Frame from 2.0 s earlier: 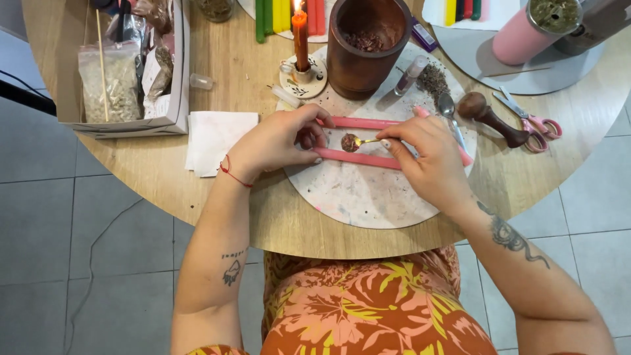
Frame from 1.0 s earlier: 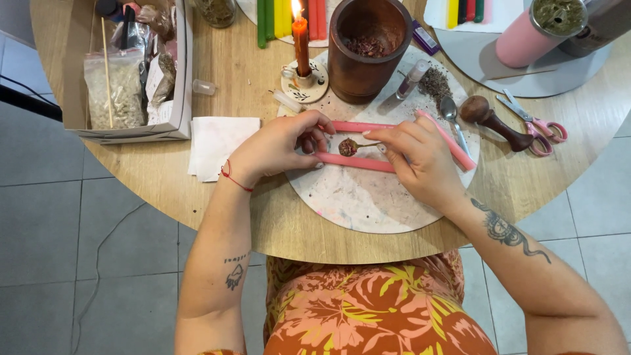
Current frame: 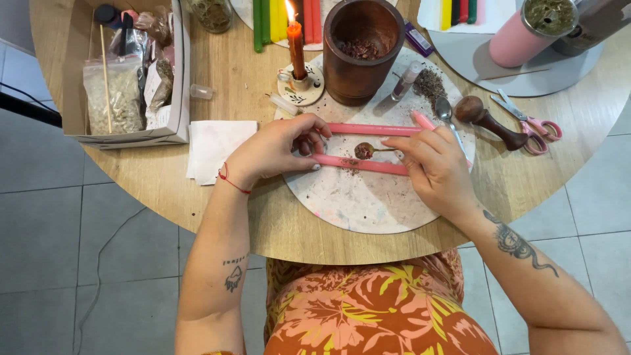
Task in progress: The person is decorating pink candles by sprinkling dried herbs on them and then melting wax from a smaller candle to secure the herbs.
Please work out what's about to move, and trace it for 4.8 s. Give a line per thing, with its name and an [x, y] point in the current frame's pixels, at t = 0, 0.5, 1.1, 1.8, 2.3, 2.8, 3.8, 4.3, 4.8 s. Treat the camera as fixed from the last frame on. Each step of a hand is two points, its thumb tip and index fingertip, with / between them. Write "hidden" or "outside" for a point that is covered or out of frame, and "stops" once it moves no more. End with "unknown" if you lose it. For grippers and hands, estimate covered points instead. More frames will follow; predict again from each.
small gold spoon with white handle: [383, 150] [392, 151] [407, 154] [419, 160] [430, 162] [427, 160] [381, 36] [384, 101] [358, 146]
right hand: [399, 149]/[383, 143] [414, 151]/[396, 147] [426, 154]/[410, 151] [441, 161]/[422, 157] [457, 165]/[438, 159] [451, 163]/[436, 160] [396, 31]/[384, 33] [406, 100]/[390, 97] [379, 148]/[356, 142]

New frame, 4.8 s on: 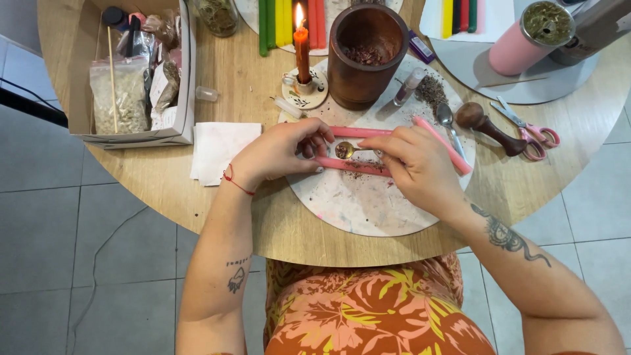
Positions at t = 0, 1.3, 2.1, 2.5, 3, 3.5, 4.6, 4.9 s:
small gold spoon with white handle: [361, 149] [403, 158] [437, 162] [454, 166] [456, 169] [452, 163] hidden hidden
right hand: [381, 151]/[360, 145] [420, 158]/[396, 153] [450, 168]/[430, 159] [462, 172]/[442, 164] [477, 174]/[452, 166] [468, 168]/[453, 162] [411, 166]/[417, 159] [409, 175]/[412, 167]

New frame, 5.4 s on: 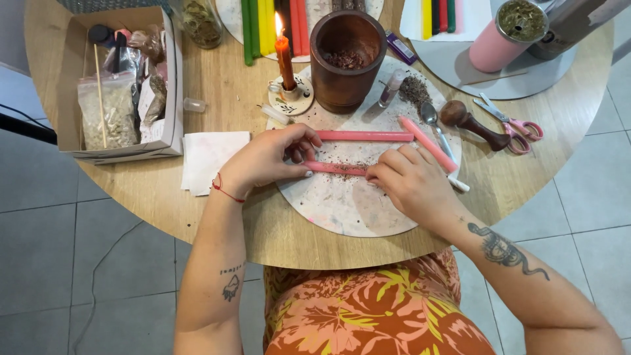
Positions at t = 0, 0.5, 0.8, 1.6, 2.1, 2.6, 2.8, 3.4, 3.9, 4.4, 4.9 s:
right hand: [370, 176]/[373, 173] [341, 163]/[345, 159] [352, 161]/[355, 159] [339, 176]/[346, 176] [325, 166]/[333, 161] [370, 72]/[368, 67] [352, 58]/[340, 51] [351, 57]/[350, 62] [353, 54]/[348, 68] stops

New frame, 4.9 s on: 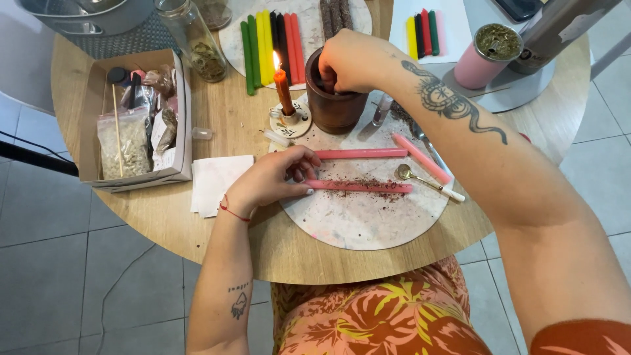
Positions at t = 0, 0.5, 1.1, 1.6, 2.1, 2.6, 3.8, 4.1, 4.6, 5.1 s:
right hand: [345, 78]/[342, 90] [341, 79]/[331, 85] [342, 77]/[330, 85] [344, 74]/[329, 76] [339, 70]/[325, 69] [345, 82]/[339, 87] [339, 75]/[327, 82] [347, 76]/[335, 76] [343, 181]/[333, 181] [325, 183]/[316, 185]

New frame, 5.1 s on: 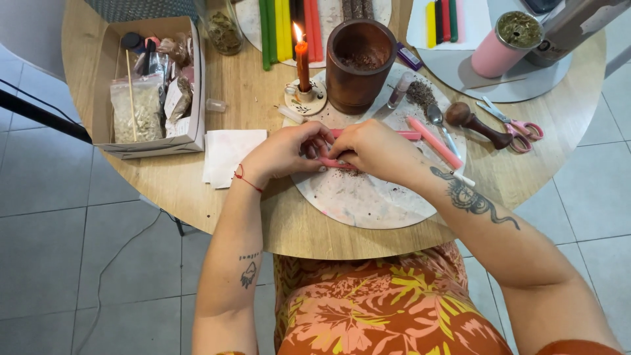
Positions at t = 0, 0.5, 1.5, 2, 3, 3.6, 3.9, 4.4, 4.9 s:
right hand: [340, 159]/[331, 161] [350, 159]/[340, 160] [378, 158]/[368, 160] [351, 159]/[340, 163] [348, 160]/[337, 158] [347, 167]/[350, 166] [340, 170]/[343, 168] [352, 158]/[352, 151] [352, 155]/[353, 147]

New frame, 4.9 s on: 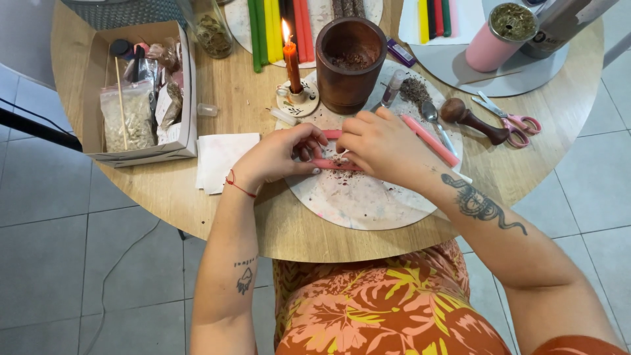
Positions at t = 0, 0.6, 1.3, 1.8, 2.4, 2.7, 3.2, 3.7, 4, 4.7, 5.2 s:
short pink candle: [431, 141] [431, 141] [431, 141] [431, 141] [431, 141] [431, 141] [431, 141] [449, 118] [439, 123] [338, 47] [316, 43]
right hand: [346, 157]/[346, 148] [362, 156]/[362, 155] [352, 149]/[350, 147] [348, 153]/[339, 148] [350, 162]/[350, 156] [362, 147]/[368, 141] [418, 167]/[415, 161] [444, 152]/[442, 145] [435, 142]/[446, 139] [361, 52]/[357, 45] [337, 53]/[333, 39]

